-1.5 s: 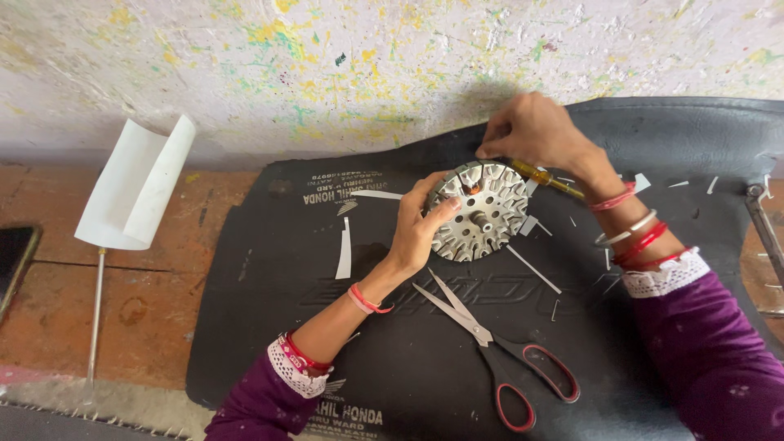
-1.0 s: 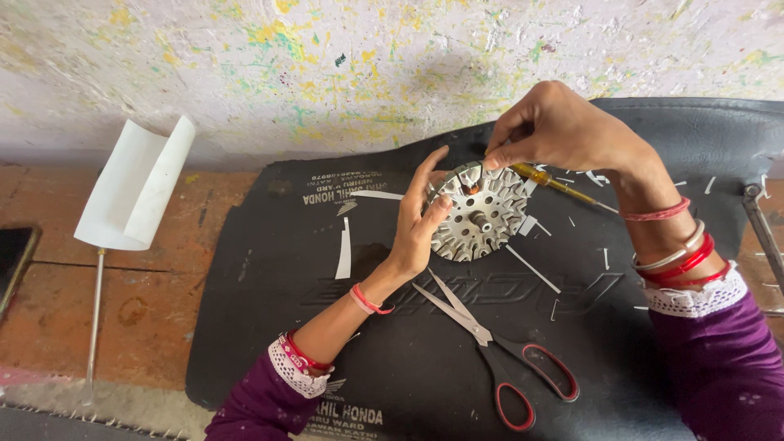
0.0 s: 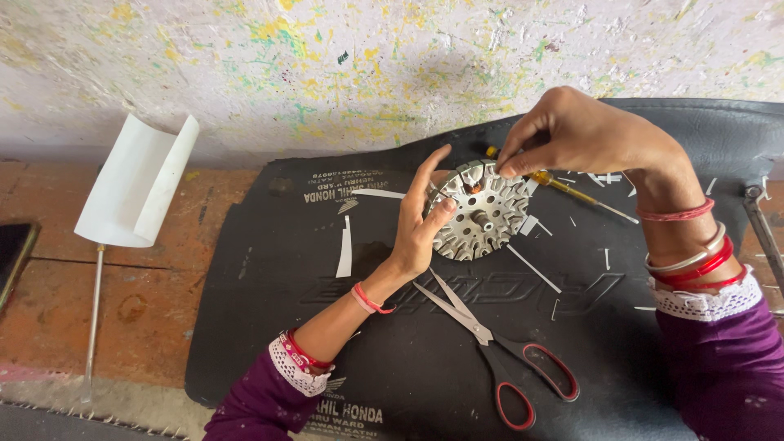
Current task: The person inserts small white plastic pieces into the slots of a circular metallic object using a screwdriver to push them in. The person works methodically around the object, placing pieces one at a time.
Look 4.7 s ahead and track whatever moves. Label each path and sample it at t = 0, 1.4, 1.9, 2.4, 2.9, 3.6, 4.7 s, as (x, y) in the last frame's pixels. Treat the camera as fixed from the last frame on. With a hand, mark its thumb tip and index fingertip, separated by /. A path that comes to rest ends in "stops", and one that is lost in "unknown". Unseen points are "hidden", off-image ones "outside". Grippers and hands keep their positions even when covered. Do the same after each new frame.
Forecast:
round slotted metal motor stator: (477, 211) (483, 196) (483, 197) (487, 199) (504, 205) (525, 205) (531, 245)
left hand: (454, 203)/(445, 150) (499, 224)/(501, 190) (485, 227)/(488, 206) (490, 219)/(491, 197) (506, 223)/(508, 202) (526, 224)/(529, 214) (504, 239)/(499, 195)
right hand: (503, 173)/(497, 164) (517, 235)/(509, 223) (520, 156)/(516, 144) (471, 149)/(470, 142) (487, 161)/(486, 157) (507, 171)/(506, 167) (527, 189)/(529, 185)

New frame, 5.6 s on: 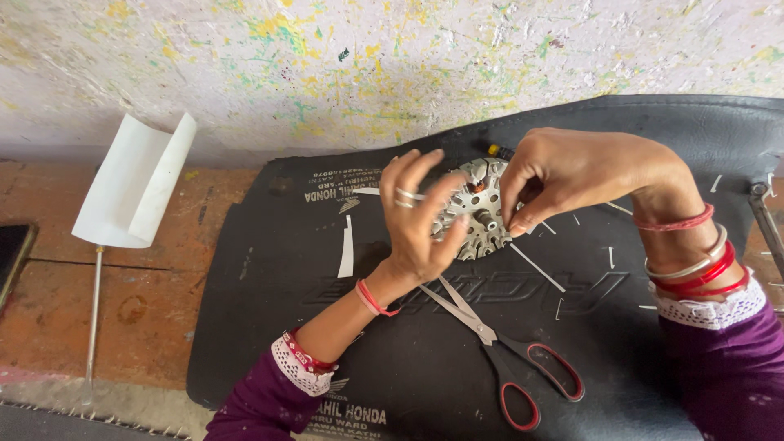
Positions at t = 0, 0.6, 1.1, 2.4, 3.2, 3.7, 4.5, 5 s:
round slotted metal motor stator: (478, 209) (469, 204) (466, 208) (469, 208) (461, 217) stops
left hand: (466, 215)/(459, 177) (472, 234)/(477, 207) (468, 235)/(472, 209) (472, 224)/(472, 190) (422, 217)/(415, 149) (428, 218)/(413, 149) (467, 243)/(469, 216) (453, 231)/(457, 208)
right hand: (511, 239)/(500, 227) (492, 134)/(492, 123) (445, 153)/(444, 146) (467, 160)/(467, 154) (479, 167)/(477, 159) (482, 181)/(478, 174) (484, 211)/(478, 202) (440, 160)/(436, 151)

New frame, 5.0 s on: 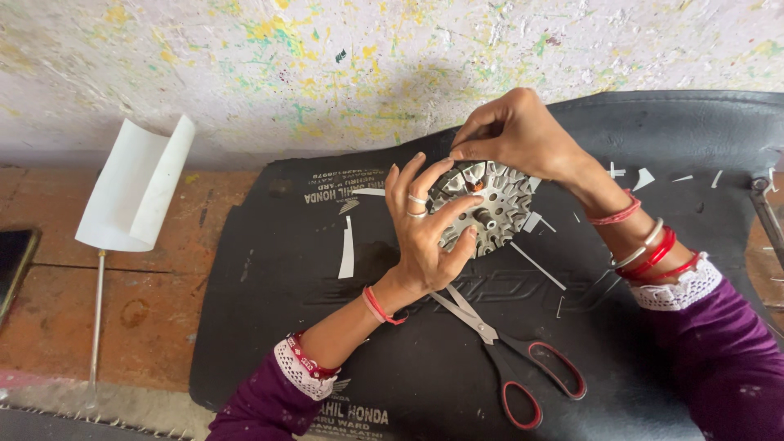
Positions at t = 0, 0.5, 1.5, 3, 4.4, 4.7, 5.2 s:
round slotted metal motor stator: (480, 208) (480, 210) (480, 211) (485, 208) (508, 182) (497, 188) (492, 204)
left hand: (474, 229)/(477, 205) (474, 230)/(476, 209) (461, 216)/(434, 144) (498, 254)/(495, 202) (498, 208)/(495, 184) (483, 201)/(449, 136) (469, 203)/(450, 147)
right hand: (458, 154)/(453, 144) (459, 160)/(455, 158) (475, 159)/(474, 153) (504, 233)/(495, 218) (481, 143)/(477, 139) (477, 148)/(472, 147) (501, 146)/(501, 136)

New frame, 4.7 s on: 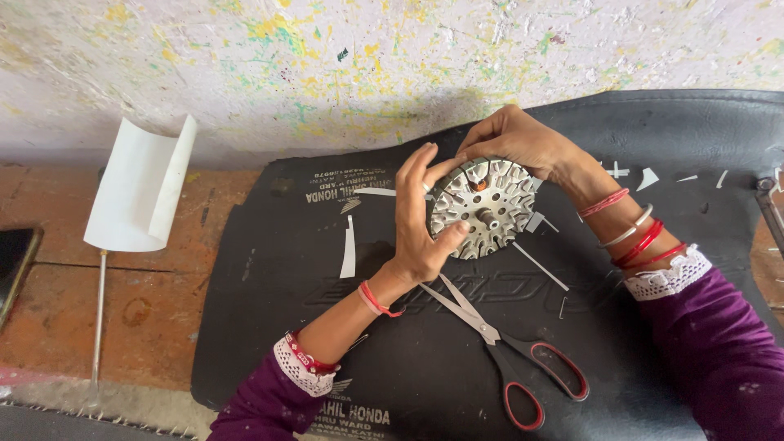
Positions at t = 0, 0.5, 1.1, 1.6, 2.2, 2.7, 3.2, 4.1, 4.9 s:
round slotted metal motor stator: (483, 208) (477, 226) (476, 227) (476, 227) (472, 224) (484, 217) (487, 213) (477, 223) (474, 223)
left hand: (467, 223)/(428, 149) (450, 226)/(431, 160) (454, 237)/(429, 160) (454, 239)/(431, 161) (440, 219)/(419, 162) (501, 282)/(504, 242) (498, 261)/(509, 229) (474, 263)/(487, 233) (457, 252)/(480, 236)
right hand: (464, 158)/(459, 157) (489, 157)/(489, 146) (502, 171)/(500, 157) (502, 184)/(503, 173) (485, 234)/(481, 223) (551, 257)/(559, 250) (614, 165)/(621, 151) (447, 164)/(446, 158) (472, 154)/(473, 147)

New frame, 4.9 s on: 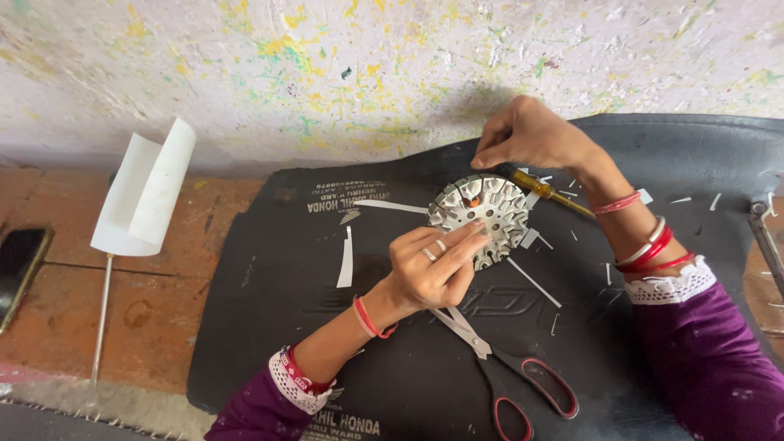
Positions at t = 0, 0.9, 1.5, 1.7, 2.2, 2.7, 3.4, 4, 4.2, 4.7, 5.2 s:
round slotted metal motor stator: (478, 222) (476, 226) (476, 225) (479, 223) (482, 227) (480, 240) (480, 209) stops
left hand: (462, 247)/(482, 232) (452, 238)/(424, 182) (447, 222)/(446, 169) (445, 220)/(452, 169) (442, 223)/(454, 172) (425, 236)/(454, 192) (423, 189)/(449, 148) (408, 164)/(451, 135) (416, 181)/(447, 140) (430, 184)/(416, 148) (500, 254)/(499, 198)
right hand: (478, 163)/(479, 157) (478, 175)/(481, 167) (485, 173)/(490, 165) (488, 154)/(493, 146) (522, 137)/(525, 128) (509, 162)/(509, 156) (506, 117)/(514, 109) (514, 171)/(511, 163) (520, 178)/(519, 172) (512, 216)/(511, 205) (526, 245)/(527, 231)

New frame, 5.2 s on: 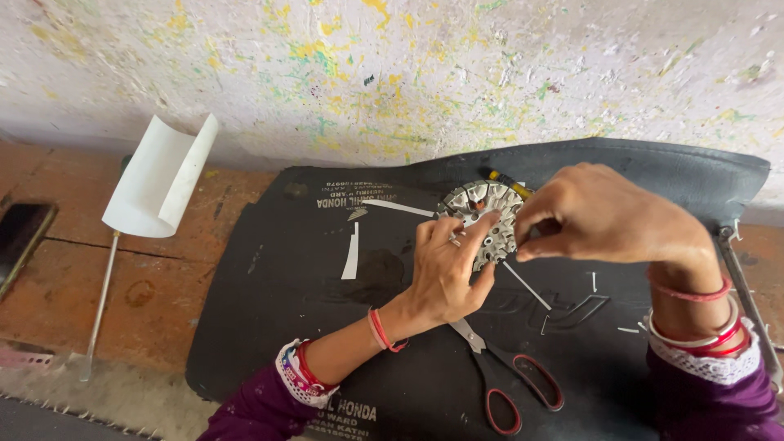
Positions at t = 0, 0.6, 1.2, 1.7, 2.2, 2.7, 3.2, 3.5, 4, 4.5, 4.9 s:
left hand: (493, 264)/(496, 212) (476, 267)/(480, 234) (480, 280)/(479, 227) (482, 281)/(500, 255) (471, 250)/(478, 229) (420, 203)/(452, 170) (458, 241)/(452, 164) stops
right hand: (518, 256)/(520, 244) (469, 165)/(471, 159) (470, 178)/(471, 174) (480, 180)/(481, 176) (478, 179)/(483, 171) (483, 160)/(490, 153) (506, 176)/(508, 168) (507, 190)/(509, 182) (506, 195)/(504, 188) (516, 190)/(516, 181) (509, 196)/(508, 186)

